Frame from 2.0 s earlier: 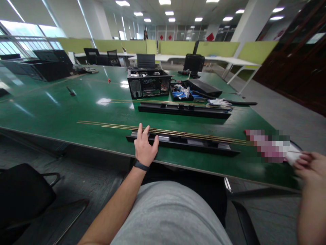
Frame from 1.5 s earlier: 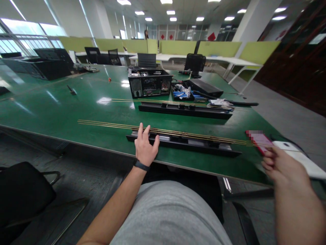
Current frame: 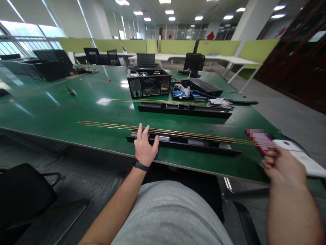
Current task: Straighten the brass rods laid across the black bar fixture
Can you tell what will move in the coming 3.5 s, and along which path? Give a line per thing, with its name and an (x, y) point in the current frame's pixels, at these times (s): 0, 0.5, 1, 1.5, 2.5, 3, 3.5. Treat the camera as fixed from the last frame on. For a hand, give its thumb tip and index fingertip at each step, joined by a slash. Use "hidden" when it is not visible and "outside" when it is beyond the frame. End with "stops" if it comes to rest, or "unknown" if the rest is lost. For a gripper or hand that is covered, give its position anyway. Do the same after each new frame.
thin brass rod: (177, 135) (186, 136) (167, 134) (143, 131) hidden hidden (159, 132)
right hand: (268, 147)/(274, 150) (281, 153)/(287, 151) unknown

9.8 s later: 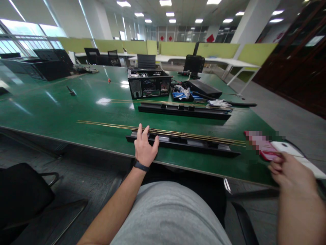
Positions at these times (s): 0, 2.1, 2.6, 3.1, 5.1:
thin brass rod: (183, 137) hidden (187, 137) (172, 135) hidden

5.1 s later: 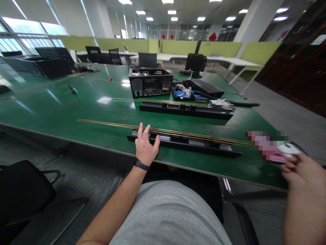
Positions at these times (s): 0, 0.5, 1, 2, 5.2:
thin brass rod: hidden hidden hidden (149, 131) (175, 135)
left hand: (157, 136)/(150, 126) (157, 136)/(150, 126) (157, 136)/(150, 126) (158, 136)/(152, 131) (169, 142)/(168, 137)

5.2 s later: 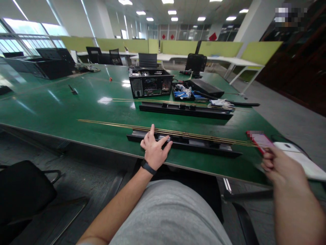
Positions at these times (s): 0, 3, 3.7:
thin brass rod: (175, 135) (156, 132) (157, 132)
right hand: (263, 146)/(269, 150) (241, 141)/(241, 146) (242, 143)/(243, 147)

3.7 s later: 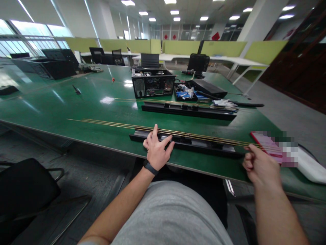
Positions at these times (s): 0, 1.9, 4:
thin brass rod: (159, 132) (168, 134) (156, 133)
right hand: (246, 144)/(247, 148) (259, 146)/(262, 148) (248, 141)/(247, 146)

